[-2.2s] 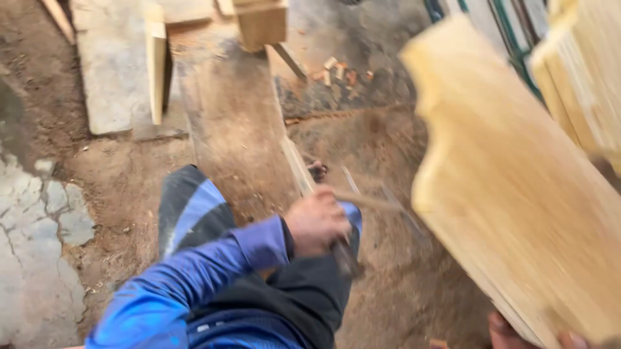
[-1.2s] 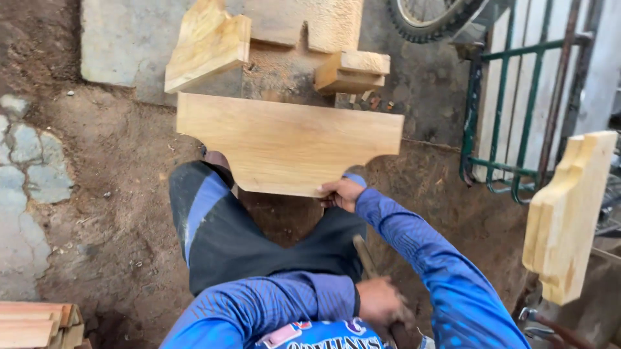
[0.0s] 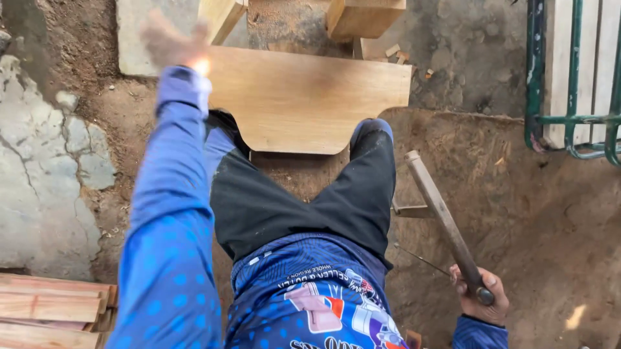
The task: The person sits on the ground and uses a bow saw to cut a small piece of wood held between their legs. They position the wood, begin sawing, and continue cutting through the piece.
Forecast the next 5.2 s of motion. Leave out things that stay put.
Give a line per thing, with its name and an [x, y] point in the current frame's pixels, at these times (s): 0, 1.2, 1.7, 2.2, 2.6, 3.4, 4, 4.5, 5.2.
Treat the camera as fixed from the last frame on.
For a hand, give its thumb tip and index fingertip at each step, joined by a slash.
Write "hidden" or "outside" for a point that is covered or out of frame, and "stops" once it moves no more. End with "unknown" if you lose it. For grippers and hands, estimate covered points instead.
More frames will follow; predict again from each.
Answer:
long wooden board with curved cut corners: [301, 97] [264, 199] [254, 193] [261, 147] [270, 96] [276, 113] [278, 102] [276, 84] [282, 133]
wooden bow saw: [427, 213] [454, 202] [436, 203] [447, 205] [452, 215] [436, 213] [409, 212] stops
left hand: [242, 62]/[208, 44] [49, 206]/[93, 170] [76, 224]/[108, 192] unknown
right hand: [496, 281]/[462, 275] [490, 248]/[472, 255] [480, 255]/[461, 252] [479, 264]/[460, 260] [482, 274]/[463, 269] [441, 261]/[435, 256] [403, 247]/[403, 241] [399, 245]/[398, 240] [396, 240]/[394, 238]

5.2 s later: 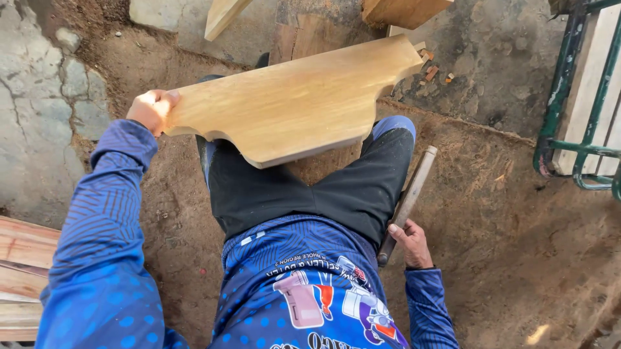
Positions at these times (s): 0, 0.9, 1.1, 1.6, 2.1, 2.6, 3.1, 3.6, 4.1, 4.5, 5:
long wooden board with curved cut corners: [296, 102] [306, 85] [313, 79] stops
wooden bow saw: [409, 202] [428, 199] [427, 199] [416, 204] [417, 210] [415, 203] [413, 205] [419, 212] [419, 201] [413, 197] [408, 197]
short wooden board with scalloped edge: [223, 15] [223, 15] [223, 15] outside outside outside outside [133, 59] [150, 70] outside outside
left hand: [179, 97]/[177, 108] [200, 49]/[171, 26] [246, 12]/outside outside outside outside outside [35, 92]/[42, 98] [58, 113]/[69, 121] outside outside
right hand: [392, 227]/[391, 225] [400, 221]/[400, 226] [398, 221]/[399, 223] [393, 225]/[393, 228] [390, 234]/[391, 232] [388, 228]/[389, 230] [387, 229]/[389, 230] [393, 239]/[395, 239] [396, 223]/[398, 226] [391, 216]/[391, 221] [389, 211]/[388, 219]

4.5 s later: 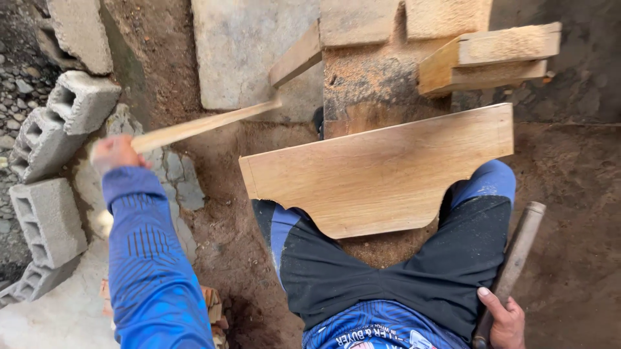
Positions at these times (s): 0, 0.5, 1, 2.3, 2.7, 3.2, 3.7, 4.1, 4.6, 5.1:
long wooden board with curved cut corners: [378, 173] [378, 173] [378, 173] [378, 173] [378, 173] [378, 173] [378, 173] [378, 173] [373, 170] [365, 170]
wooden bow saw: [512, 267] [507, 272] [508, 275] [504, 275] [507, 281] [507, 282] [507, 283] [509, 282] [513, 289] [512, 294]
short wooden board with scalloped edge: [199, 126] [245, 14] [291, 35] [283, 39] [282, 44] [286, 46] [288, 33] [288, 38] [288, 55] [287, 71]
left hand: [125, 139]/[126, 139] [263, 51]/[262, 43] [320, 102]/[308, 37] [313, 52]/[294, 43] [336, 63]/[302, 36] [319, 74]/[290, 36] [307, 74]/[281, 34] [304, 76]/[270, 31] [349, 179]/[331, 139] [457, 185]/[428, 109]
right hand: [485, 292]/[485, 295] [481, 290]/[481, 296] [481, 294]/[481, 298] [482, 290]/[480, 293] [484, 295]/[482, 297] [483, 296]/[481, 299] [487, 296]/[484, 300] [487, 295]/[485, 299] [481, 309]/[480, 302] [467, 326]/[478, 310]

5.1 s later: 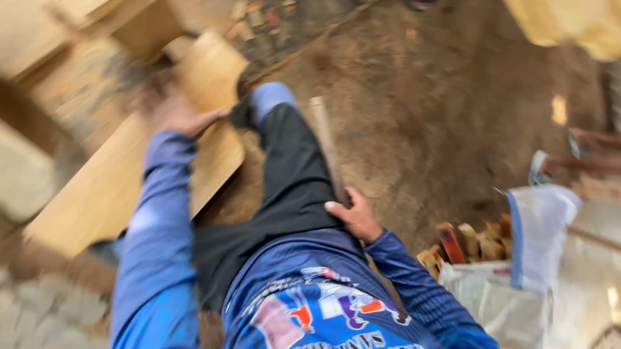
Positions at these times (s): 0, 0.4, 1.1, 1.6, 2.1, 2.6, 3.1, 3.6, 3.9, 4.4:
long wooden board with curved cut corners: [146, 155] [144, 156] [159, 153] [153, 162] [130, 176] [122, 190] [145, 185] [177, 101] [177, 55] [178, 44]
wooden bow saw: [328, 160] [330, 164] [330, 162] [330, 166] [330, 167] [322, 169] [322, 169] [322, 169] [322, 169] [346, 170]
left hand: [225, 114]/[158, 75] [232, 120]/[163, 70] [66, 232]/[42, 250] [50, 232]/[60, 234] [16, 267]/[9, 253] [15, 284]/[0, 285] [169, 292]/[13, 252] [230, 124]/[25, 53] [181, 26]/outside [179, 7]/outside
right hand: [327, 208]/[336, 192] [329, 201]/[332, 196] [327, 186]/[335, 170] [330, 194]/[339, 178] [326, 177]/[348, 152] [209, 250]/[202, 184] [224, 217]/[208, 171] [239, 186]/[225, 131] [246, 162]/[240, 104] [336, 187]/[348, 163]

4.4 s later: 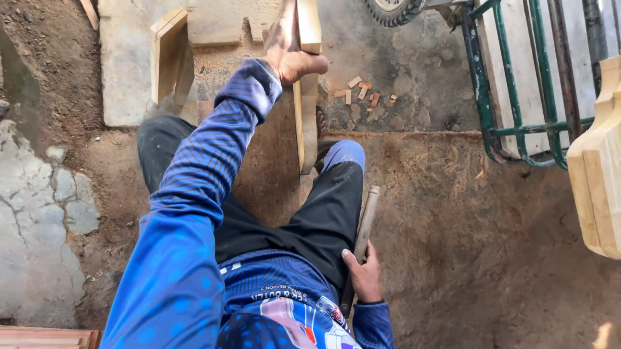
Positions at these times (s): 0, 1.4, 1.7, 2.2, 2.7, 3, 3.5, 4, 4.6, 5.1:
wooden bow saw: [362, 242] [439, 189] [452, 155] [500, 149] [470, 106] [457, 105] [453, 116] [443, 152] [433, 62] [433, 109]
left hand: [324, 64]/[309, 8] [327, 73]/[305, 1] [324, 73]/[313, 43] [322, 69]/[310, 18] [303, 31]/[301, 27] [307, 44]/[301, 23] [307, 48]/[285, 14] [305, 47]/[288, 23] [305, 44]/[279, 25] [303, 52]/[263, 12]
right hand: [345, 251]/[367, 239] [406, 282]/[406, 285] [412, 281]/[419, 278] [401, 296]/[410, 282] [394, 229]/[395, 220] [384, 227]/[383, 219] [395, 231]/[378, 230] [385, 304]/[374, 301] [365, 140]/[355, 147] [372, 221]/[359, 224]

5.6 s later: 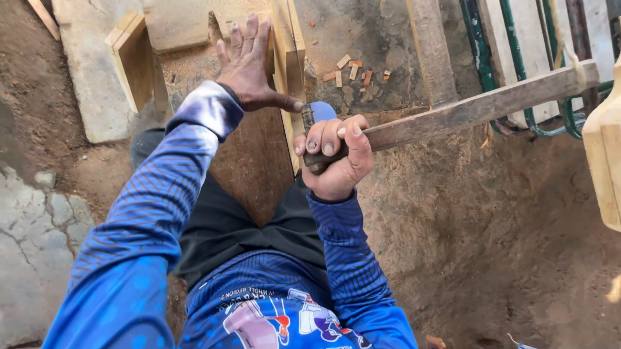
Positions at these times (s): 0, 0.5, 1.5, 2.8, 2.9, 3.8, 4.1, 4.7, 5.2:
wooden bow saw: [427, 39] [416, 41] [421, 71] [418, 62] [430, 97] outside outside outside outside
left hand: [299, 111]/[258, 16] [296, 99]/[272, 22] [290, 94]/[277, 20] [288, 96]/[267, 16] [287, 97]/[265, 15] [288, 94]/[260, 11] [288, 92]/[260, 9] [287, 95]/[263, 13] [294, 104]/[255, 23]
right hand: [358, 128]/[345, 137] [348, 130]/[335, 139] [372, 218]/[358, 224] [361, 221]/[352, 228] [374, 276]/[365, 277] [335, 85]/[329, 101] [343, 117]/[335, 128] [351, 146]/[342, 158] [342, 114]/[334, 129]

